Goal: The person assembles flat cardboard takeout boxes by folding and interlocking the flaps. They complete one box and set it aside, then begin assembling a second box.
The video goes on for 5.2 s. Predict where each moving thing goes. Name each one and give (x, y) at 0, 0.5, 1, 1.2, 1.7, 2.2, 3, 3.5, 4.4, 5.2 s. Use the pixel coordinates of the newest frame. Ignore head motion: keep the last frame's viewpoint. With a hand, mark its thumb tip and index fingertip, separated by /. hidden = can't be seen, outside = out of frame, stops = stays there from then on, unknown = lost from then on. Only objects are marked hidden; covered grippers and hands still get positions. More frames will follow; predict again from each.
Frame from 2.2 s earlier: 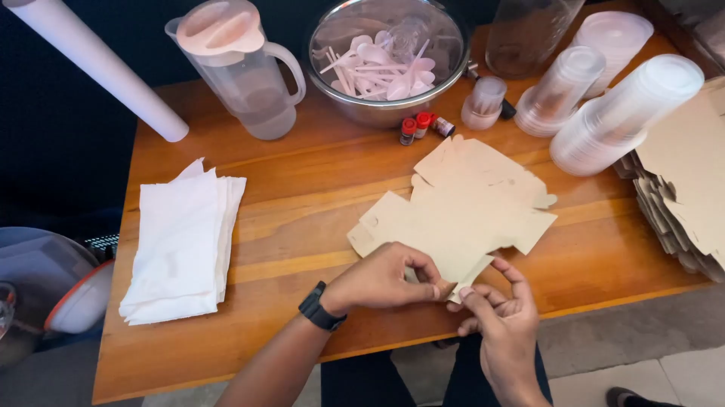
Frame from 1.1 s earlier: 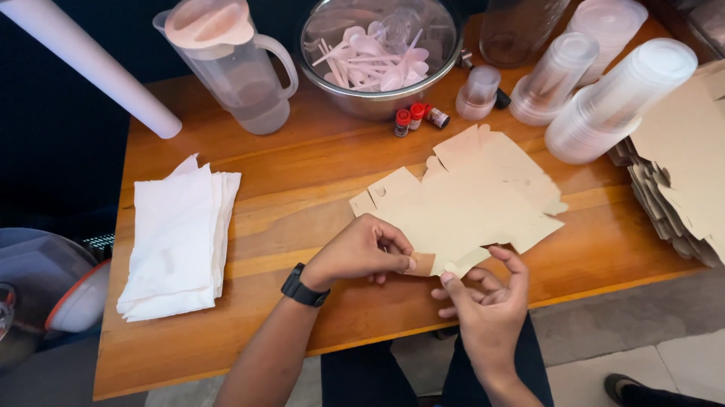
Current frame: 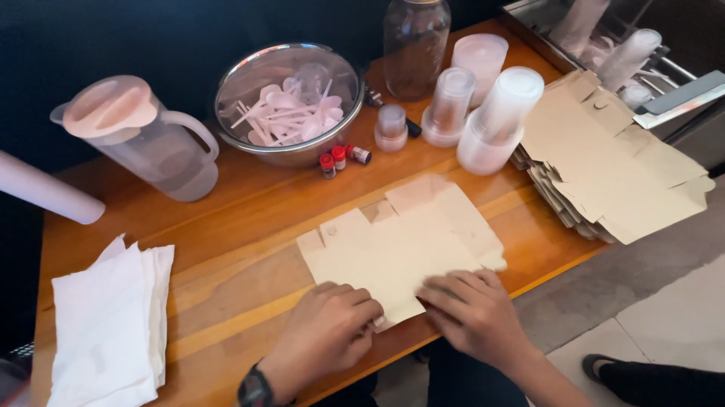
flat brown cardboard box blank: (404, 246) (520, 189) (621, 138) (617, 149) (616, 148) (623, 143) (637, 133) hidden hidden hidden
stack of flat cardboard box blanks: (606, 161) (606, 161) (606, 161) (606, 161) (594, 180) (631, 132) (590, 163) (626, 111) (640, 106) outside
left hand: (363, 329)/(368, 323) (348, 276)/(352, 265) (413, 300)/(408, 294) (417, 299)/(411, 294) (411, 298)/(408, 295) (484, 274)/(489, 260) (581, 200)/(603, 182) (594, 222)/(610, 214) (623, 225)/(617, 210) (619, 2)/(615, 17)

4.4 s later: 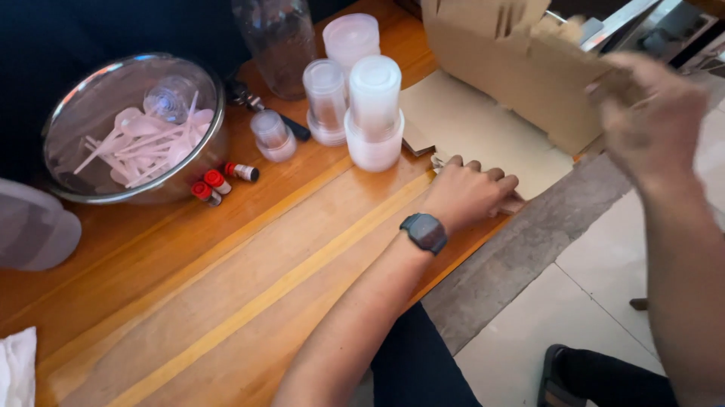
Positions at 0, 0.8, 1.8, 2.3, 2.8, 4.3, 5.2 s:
stack of flat cardboard box blanks: (521, 68) (647, 72) (501, 133) (467, 141) stops
brown cardboard takeout box blank: hidden hidden hidden (503, 129) (498, 140) (252, 314) (268, 329)
left hand: (507, 204)/(499, 189) outside (518, 200)/(512, 212) (381, 302)/(387, 296) (166, 357)/(238, 297) (127, 277)/(139, 252) (166, 313)/(175, 294)
right hand: (599, 82)/(599, 56) outside/(696, 30) (529, 250)/(557, 242) (504, 219)/(503, 204) (535, 313)/(503, 288) (258, 206)/(228, 190) (256, 251)/(245, 247)

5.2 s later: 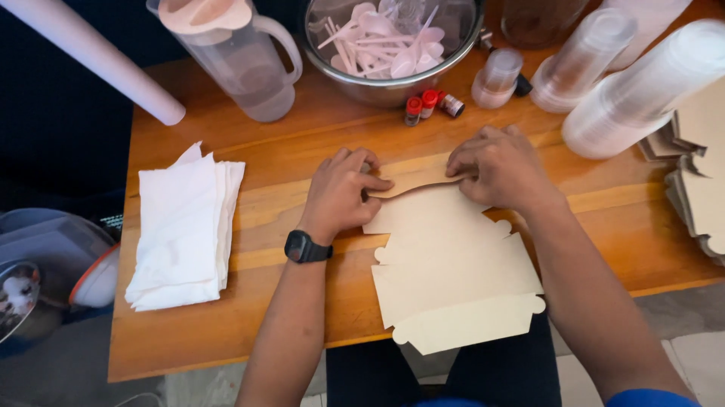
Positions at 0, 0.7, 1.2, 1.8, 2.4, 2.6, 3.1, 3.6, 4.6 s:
brown cardboard takeout box blank: (451, 258) (418, 228) (437, 267) (451, 272) (531, 207) (549, 217) (523, 216) (524, 214) (518, 210)
left hand: (375, 201)/(385, 189) (382, 182)/(375, 173) (395, 198)/(406, 154) (388, 168)/(386, 157) (449, 247)/(443, 227) (445, 248)/(451, 228) (464, 258)/(467, 247) (463, 259)/(469, 249) (459, 264)/(474, 230)
right hand: (464, 184)/(457, 176) (444, 137)/(443, 126) (423, 160)/(424, 113) (419, 169)/(422, 150) (454, 244)/(450, 232) (471, 242)/(468, 246) (477, 254)/(471, 275) (476, 243)/(466, 257) (464, 250)/(464, 240)

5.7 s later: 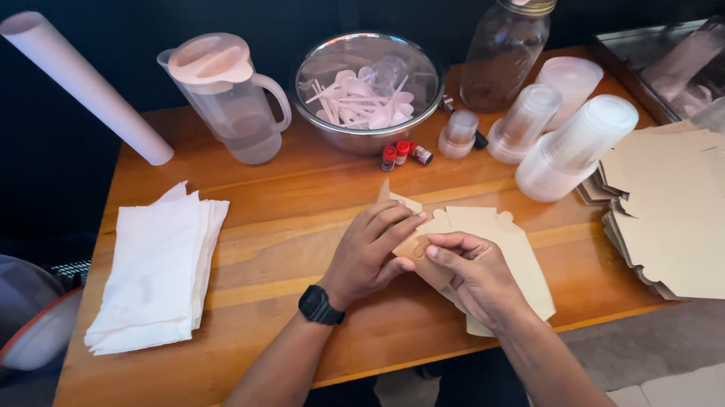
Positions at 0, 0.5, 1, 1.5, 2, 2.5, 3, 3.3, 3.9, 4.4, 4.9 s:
brown cardboard takeout box blank: (473, 243) (474, 239) (456, 255) (469, 244) (464, 250) (465, 255) (468, 253) (469, 253) (379, 210) (385, 188) (335, 149)
left hand: (416, 269)/(424, 216) (419, 267)/(428, 224) (384, 222)/(377, 176) (397, 244)/(388, 195) (382, 229)/(389, 212) (382, 238)/(391, 236) (395, 243)/(401, 217) (393, 228)/(388, 211) (368, 236)/(357, 223) (360, 169)/(350, 157) (378, 158)/(306, 109)
right hand: (430, 250)/(428, 237) (429, 252)/(429, 234) (380, 316)/(371, 310) (407, 232)/(397, 234) (416, 237)/(408, 243) (408, 238)/(402, 249) (414, 239)/(412, 231) (405, 232)/(403, 233) (382, 234)/(381, 219) (424, 159)/(424, 140) (401, 148)/(417, 118)

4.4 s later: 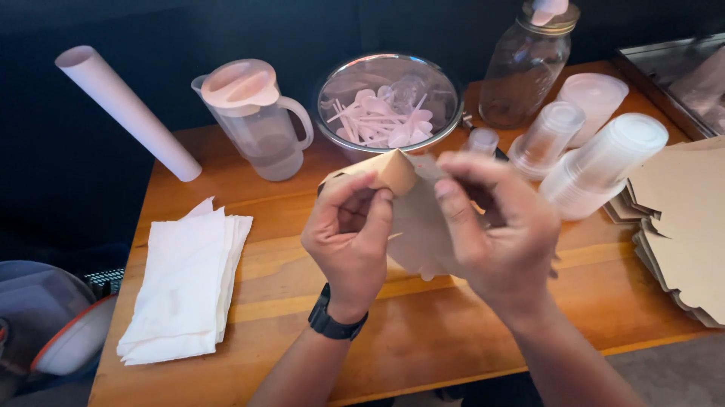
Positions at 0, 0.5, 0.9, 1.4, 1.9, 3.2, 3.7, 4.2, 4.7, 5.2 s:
brown cardboard takeout box blank: (408, 209) (361, 173) (345, 163) (376, 152) (369, 148) (338, 143) (329, 145) (325, 156) (346, 148) (355, 133)
left hand: (383, 190)/(374, 179) (402, 181)/(335, 136) (390, 175)/(332, 131) (394, 142)/(336, 82) (398, 151)/(340, 85) (388, 153)/(380, 135) (383, 156)/(377, 148) (387, 153)/(376, 160) (396, 153)/(389, 160) (377, 151)/(367, 145)
right hand: (447, 182)/(446, 164) (423, 171)/(439, 142) (409, 166)/(422, 140) (400, 138)/(431, 94) (400, 145)/(419, 130) (409, 151)/(412, 148) (406, 149)/(402, 141) (408, 147)/(401, 146) (413, 144)/(407, 144) (398, 165)/(384, 143)

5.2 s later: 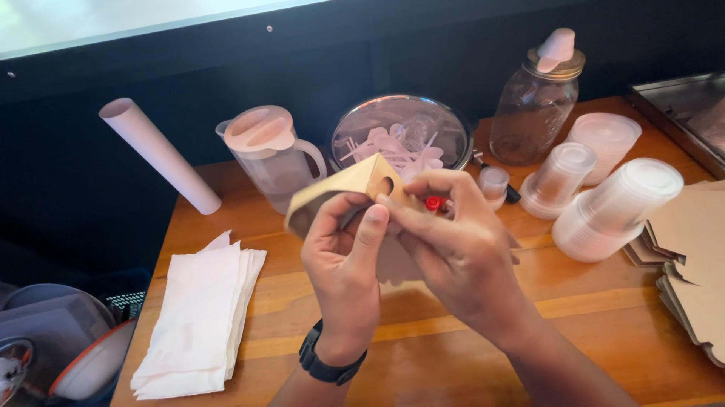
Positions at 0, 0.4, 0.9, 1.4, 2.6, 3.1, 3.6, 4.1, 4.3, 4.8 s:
brown cardboard takeout box blank: (357, 192) (371, 232) (396, 250) (496, 170) (343, 215) (372, 193) (373, 184) (366, 190) (362, 199) (349, 199)
left hand: (378, 208)/(370, 201) (354, 207)/(345, 214) (344, 199)/(339, 201) (425, 264)/(426, 264) (411, 236)/(423, 217) (414, 223)/(414, 216) (412, 222)/(413, 220) (408, 220)/(407, 216) (413, 218)/(411, 221) (403, 213)/(391, 226)
right hand: (397, 223)/(384, 204) (435, 226)/(407, 206) (470, 269)/(420, 269) (452, 217)/(445, 214) (431, 210)/(446, 174) (440, 201)/(470, 163) (437, 222)/(474, 168) (439, 199)/(496, 168) (433, 200)/(489, 175) (425, 210)/(457, 193)

